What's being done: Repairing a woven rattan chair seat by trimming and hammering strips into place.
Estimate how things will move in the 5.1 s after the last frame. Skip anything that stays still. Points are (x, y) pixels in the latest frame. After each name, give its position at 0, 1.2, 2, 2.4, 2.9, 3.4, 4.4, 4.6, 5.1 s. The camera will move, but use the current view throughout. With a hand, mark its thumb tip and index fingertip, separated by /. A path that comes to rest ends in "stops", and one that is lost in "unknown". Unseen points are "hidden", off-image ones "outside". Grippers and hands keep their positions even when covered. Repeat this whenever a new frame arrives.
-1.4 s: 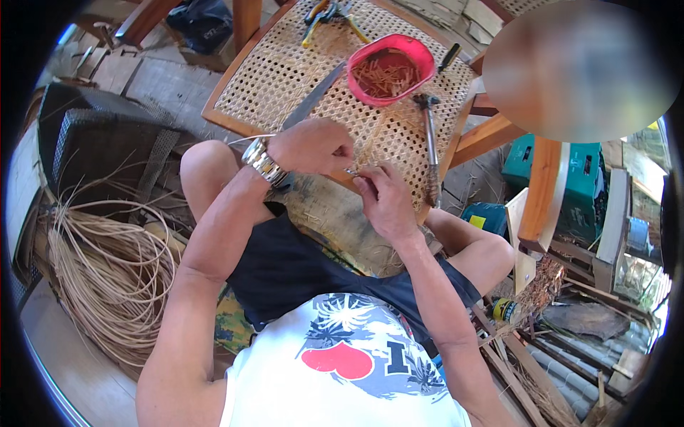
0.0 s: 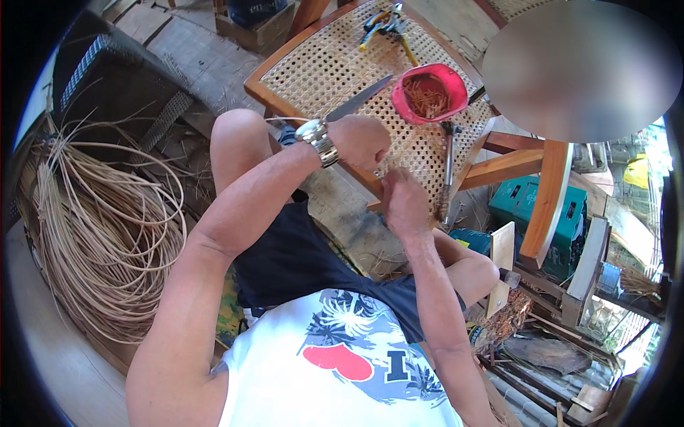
metal hammer: (448, 169) (450, 168) (407, 214) (412, 209) (408, 208) stops
long thin rattan strip: (294, 118) hidden (318, 118) (315, 119) (301, 125) hidden hidden (306, 105) (316, 112)
left hand: (368, 165)/(367, 160) (366, 165)/(361, 155) (368, 167)/(359, 157) (368, 166)/(360, 157) (368, 165)/(360, 156) (361, 156)/(353, 147) (355, 133)/(348, 123) (370, 149)/(367, 136) (359, 154)/(351, 144)
right hand: (389, 185)/(390, 182) (441, 170)/(458, 160) (405, 231)/(416, 206) (408, 223)/(419, 199) (404, 226)/(415, 201) (400, 231)/(413, 205) (402, 228)/(412, 202) (406, 234)/(419, 209) (402, 234)/(411, 211)

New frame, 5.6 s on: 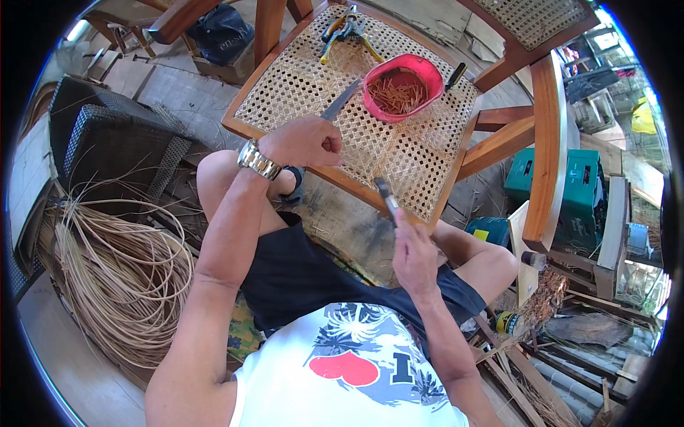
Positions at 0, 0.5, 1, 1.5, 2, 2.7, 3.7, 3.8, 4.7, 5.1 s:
metal hammer: (393, 209) (447, 177) (443, 142) hidden hidden (421, 132) stops
small rattan peg: hidden hidden hidden hidden hidden (392, 89) (389, 114) (389, 116) hidden hidden
left hand: (339, 161)/(330, 152) (384, 185)/(374, 140) (349, 145)/(347, 110) (322, 84)/(317, 79) (331, 86)/(316, 82) (336, 92)/(322, 87) (383, 125)/(386, 105) (383, 125)/(386, 114) (334, 81)/(319, 85) (338, 85)/(325, 84)
right hand: (402, 235)/(403, 210) (440, 177)/(449, 164) (438, 149)/(444, 132) (404, 87)/(406, 75) (399, 84)/(394, 80) (394, 94)/(394, 91) (400, 113)/(398, 101) (397, 117)/(398, 104) (487, 199)/(490, 192) (439, 118)/(436, 113)

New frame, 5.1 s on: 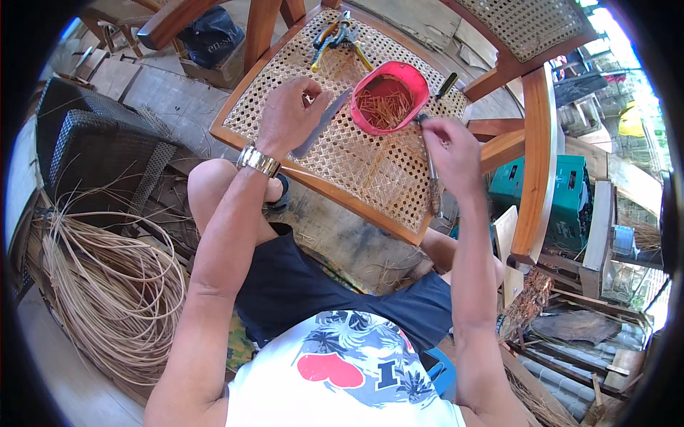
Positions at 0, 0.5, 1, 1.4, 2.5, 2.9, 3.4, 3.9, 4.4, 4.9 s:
long thin rattan strip: hidden hidden hidden hidden hidden hidden hidden hidden (258, 161) (281, 165)
small rattan peg: hidden hidden (391, 95) (402, 93) (371, 134) (382, 145) (373, 148) (382, 153) (363, 197) (360, 192)
left hand: (331, 95)/(317, 93) (329, 93)/(315, 94) (334, 96)/(320, 94) (340, 103)/(328, 101) (373, 150)/(380, 123) (373, 162)/(379, 142) (366, 155)/(368, 149) (375, 158)/(377, 153) (337, 193)/(335, 184) (363, 180)/(360, 178)
right hand: (430, 131)/(428, 126) (382, 103)/(386, 101) (393, 91)/(391, 90) (409, 86)/(406, 82) (379, 129)/(381, 113) (381, 147)/(384, 128) (374, 150)/(373, 143) (384, 156)/(384, 153) (369, 198)/(369, 194) (364, 196)/(365, 192)

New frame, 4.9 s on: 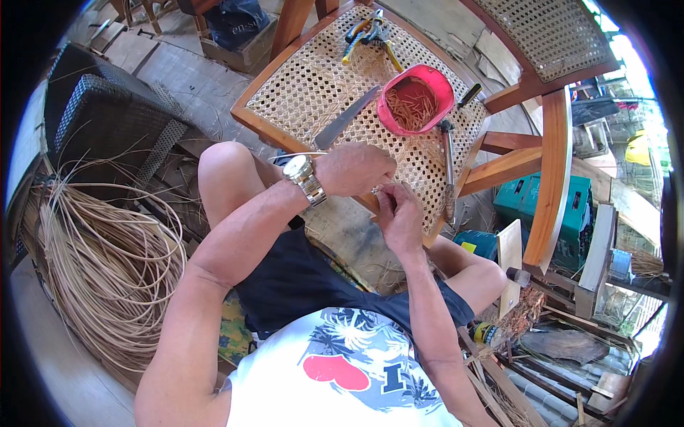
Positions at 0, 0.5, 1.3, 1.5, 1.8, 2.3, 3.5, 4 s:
metal hammer: (449, 170) (449, 170) (449, 156) (449, 162) (457, 168) (404, 220) (395, 219) (392, 218)
long thin rattan strip: (301, 154) (298, 151) (272, 145) (267, 149) (268, 148) (269, 148) (266, 148) (275, 138)
left hand: (383, 178)/(379, 176) (381, 172)/(377, 170) (356, 178)/(353, 173) (359, 177)/(356, 174) (358, 177)/(354, 173) (356, 178)/(356, 173) (357, 178)/(357, 174) (359, 179)/(352, 168)
right hand: (381, 194)/(382, 190) (383, 192)/(385, 189) (435, 171)/(451, 162) (442, 166)/(454, 161) (451, 173)/(456, 168) (405, 237)/(412, 212) (395, 240)/(402, 212) (395, 237)/(402, 209)

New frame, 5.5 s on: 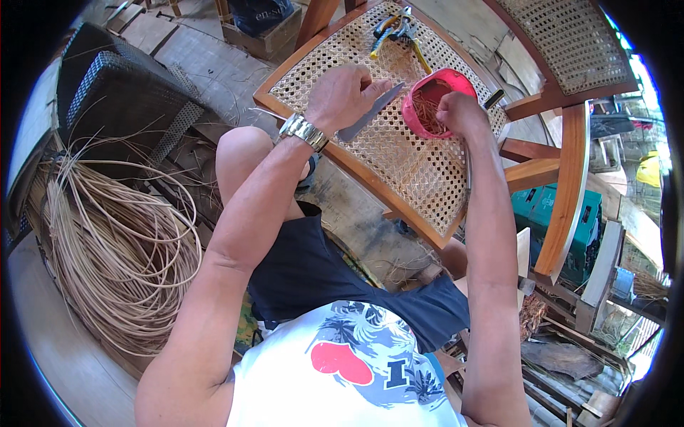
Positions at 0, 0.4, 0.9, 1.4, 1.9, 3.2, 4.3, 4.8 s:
small rattan peg: hidden (443, 94) (435, 125) (423, 140) (417, 142) hidden hidden hidden
left hand: (394, 86)/(362, 92) (401, 102)/(379, 94) (424, 139)/(430, 107) (421, 153)/(433, 129) (413, 148)/(421, 132) (375, 91)/(377, 83) (384, 91)/(380, 86) (384, 92)/(377, 88)
right hand: (441, 115)/(444, 111) (448, 105)/(447, 102) (445, 117)/(440, 114) (430, 136)/(426, 134) (417, 144)/(416, 148) (465, 86)/(469, 77) (443, 99)/(441, 94) (463, 83)/(453, 88)

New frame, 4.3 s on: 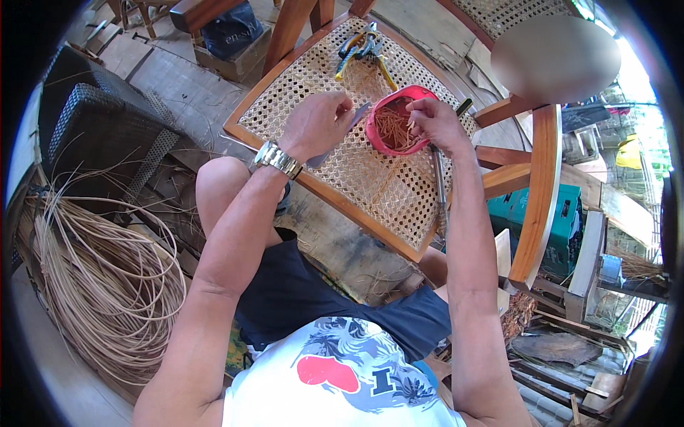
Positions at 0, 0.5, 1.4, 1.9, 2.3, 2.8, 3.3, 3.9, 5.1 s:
long thin rattan strip: (250, 147) (250, 147) (250, 147) (250, 147) (250, 147) (250, 147) (250, 147) (250, 147) (251, 178)
small rattan peg: (411, 124) (422, 118) (414, 118) (402, 131) (401, 157) (403, 175) (400, 159) (383, 180) (371, 199)
left hand: (349, 113)/(346, 109) (350, 115)/(343, 111) (366, 120)/(361, 114) (394, 157)/(397, 119) (394, 179)/(404, 153) (392, 188)/(401, 168) (384, 168)/(386, 160) (371, 184)/(373, 174) (340, 189)/(340, 182)
right hand: (410, 114)/(408, 109) (429, 98)/(420, 103) (415, 113)/(415, 103) (405, 134)/(405, 118) (398, 161)/(406, 144) (410, 171)/(405, 152) (393, 164)/(396, 151) (388, 186)/(387, 183) (373, 205)/(374, 200)

